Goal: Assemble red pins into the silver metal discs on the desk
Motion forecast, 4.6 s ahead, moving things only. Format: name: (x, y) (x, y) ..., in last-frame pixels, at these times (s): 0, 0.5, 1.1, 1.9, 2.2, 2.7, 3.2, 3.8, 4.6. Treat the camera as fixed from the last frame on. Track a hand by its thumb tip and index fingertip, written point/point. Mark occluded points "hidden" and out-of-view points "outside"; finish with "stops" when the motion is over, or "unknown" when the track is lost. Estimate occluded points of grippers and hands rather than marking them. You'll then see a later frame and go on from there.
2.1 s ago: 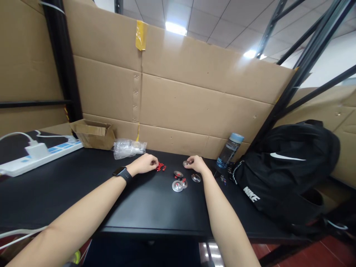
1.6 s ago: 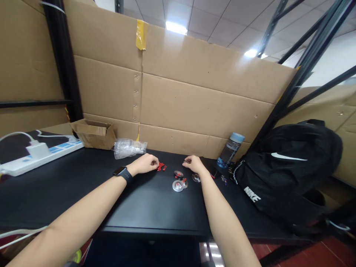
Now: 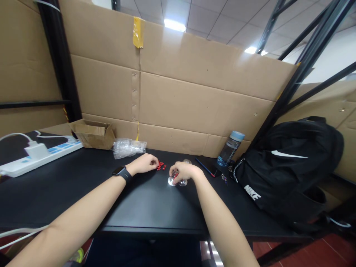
silver metal disc: (172, 181) (175, 179) (177, 180) (180, 181) (181, 180) (180, 177) (173, 159) (167, 157) (165, 158)
left hand: (156, 166)/(158, 168) (156, 166)/(158, 168) (156, 166)/(158, 168) (157, 166)/(158, 169) (157, 166)/(159, 169) (157, 166)/(159, 169) (163, 162)/(164, 162) (166, 158)/(166, 157) (163, 162)/(163, 160)
right hand: (175, 185)/(172, 178) (176, 178)/(176, 176) (179, 180)/(178, 177) (183, 183)/(181, 180) (185, 186)/(182, 179) (184, 174)/(179, 176) (175, 161)/(173, 159) (167, 157)/(165, 151) (163, 163)/(162, 154)

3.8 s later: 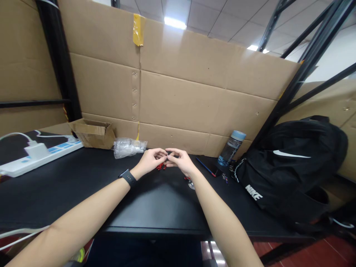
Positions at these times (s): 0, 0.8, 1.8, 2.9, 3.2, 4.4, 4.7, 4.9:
silver metal disc: (167, 156) (166, 158) (187, 161) hidden hidden hidden hidden hidden
silver metal disc: (189, 176) (189, 176) (189, 176) (189, 176) (188, 178) (166, 159) stops
left hand: (167, 158)/(167, 156) (164, 162)/(163, 159) (157, 165)/(158, 167) (158, 165)/(159, 168) (158, 166)/(159, 168) (166, 160)/(166, 160) stops
right hand: (168, 156)/(166, 151) (164, 163)/(162, 153) (186, 163)/(187, 160) (186, 170)/(188, 167) (187, 184)/(186, 176) (167, 158)/(165, 154) (168, 156)/(167, 155) (169, 156)/(168, 155)

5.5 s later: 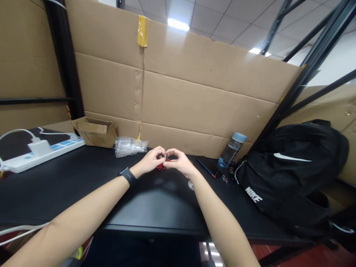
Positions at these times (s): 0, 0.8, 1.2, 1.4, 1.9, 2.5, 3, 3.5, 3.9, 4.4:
silver metal disc: (166, 158) (168, 160) (168, 160) (170, 157) (181, 160) (184, 160) (185, 161) (187, 161) stops
left hand: (166, 159)/(166, 160) (165, 162)/(163, 164) (164, 163)/(163, 165) (162, 164)/(162, 166) (157, 167)/(156, 169) stops
right hand: (165, 164)/(166, 154) (168, 168)/(165, 158) (167, 168)/(164, 158) (169, 162)/(167, 153) (179, 164)/(179, 158) (183, 162)/(183, 159) (185, 163)/(184, 160) (187, 164)/(186, 161) (195, 173)/(196, 166) (194, 186)/(194, 176)

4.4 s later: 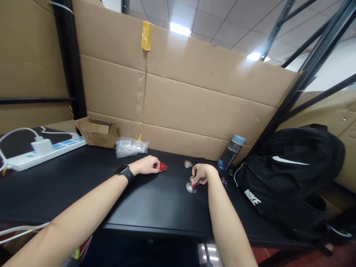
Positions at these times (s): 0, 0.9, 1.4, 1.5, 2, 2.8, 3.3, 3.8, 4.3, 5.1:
silver metal disc: (194, 179) (175, 166) (168, 161) (168, 161) (166, 160) (166, 160) (165, 162) (194, 152) (187, 162) (187, 162)
silver metal disc: (191, 188) (191, 188) (191, 188) (191, 188) (191, 188) (191, 188) (191, 188) (191, 188) (191, 188) (184, 187)
left hand: (158, 171)/(156, 172) (165, 165)/(165, 165) (169, 162)/(168, 162) (168, 164)/(168, 162) (167, 160)/(164, 158) (167, 161)/(165, 153) (167, 157)/(167, 155) (160, 158)/(159, 160) (174, 180)/(175, 181) (170, 177)/(172, 179)
right hand: (193, 187)/(194, 177) (174, 167)/(173, 163) (166, 164)/(167, 159) (166, 164)/(167, 159) (165, 168)/(164, 159) (164, 166)/(161, 157) (162, 166)/(161, 154) (192, 153)/(194, 149) (186, 167)/(186, 161) (182, 189)/(181, 186)

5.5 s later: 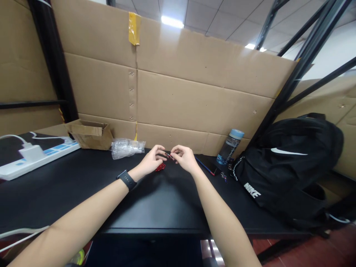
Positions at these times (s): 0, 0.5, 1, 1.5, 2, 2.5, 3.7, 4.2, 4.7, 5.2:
silver metal disc: (169, 156) (167, 156) (164, 157) (184, 157) (186, 159) (187, 159) hidden hidden hidden hidden
left hand: (165, 160)/(164, 151) (167, 160)/(164, 153) (163, 159)/(162, 152) (153, 166)/(155, 166) (156, 160)/(158, 158) (159, 162)/(160, 160) unknown
right hand: (171, 154)/(171, 155) (167, 156)/(169, 152) (162, 163)/(161, 153) (181, 160)/(181, 157) (185, 163)/(185, 157) (184, 163)/(185, 159) (182, 161)/(182, 160) (184, 159)/(182, 156) (182, 160)/(179, 158) (178, 160)/(175, 154)

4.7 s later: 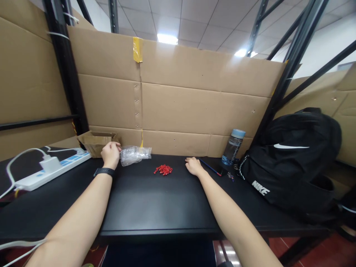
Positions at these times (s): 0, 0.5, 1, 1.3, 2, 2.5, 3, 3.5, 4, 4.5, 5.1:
silver metal disc: hidden hidden hidden hidden hidden hidden hidden hidden (193, 162) (193, 161) (179, 155)
small red pin: hidden hidden hidden hidden hidden hidden hidden (163, 169) (164, 167) (165, 164) (169, 162)
left hand: (115, 145)/(121, 146) (101, 142)/(108, 142) (165, 168)/(165, 159) (168, 172)/(168, 162) (166, 175)/(168, 167) (166, 176)/(167, 167) (166, 175)/(168, 163) (164, 172)/(164, 172) (164, 171)/(166, 168) (166, 163)/(165, 164) (170, 162)/(169, 162)
right hand: (187, 163)/(184, 162) (184, 164)/(180, 158) (183, 165)/(187, 160) (185, 165)/(186, 160) (185, 165)/(186, 161) (185, 165)/(186, 160) (185, 165)/(186, 160) (187, 166)/(187, 160) (191, 167)/(190, 161) (192, 166)/(191, 161) (175, 161)/(177, 153)

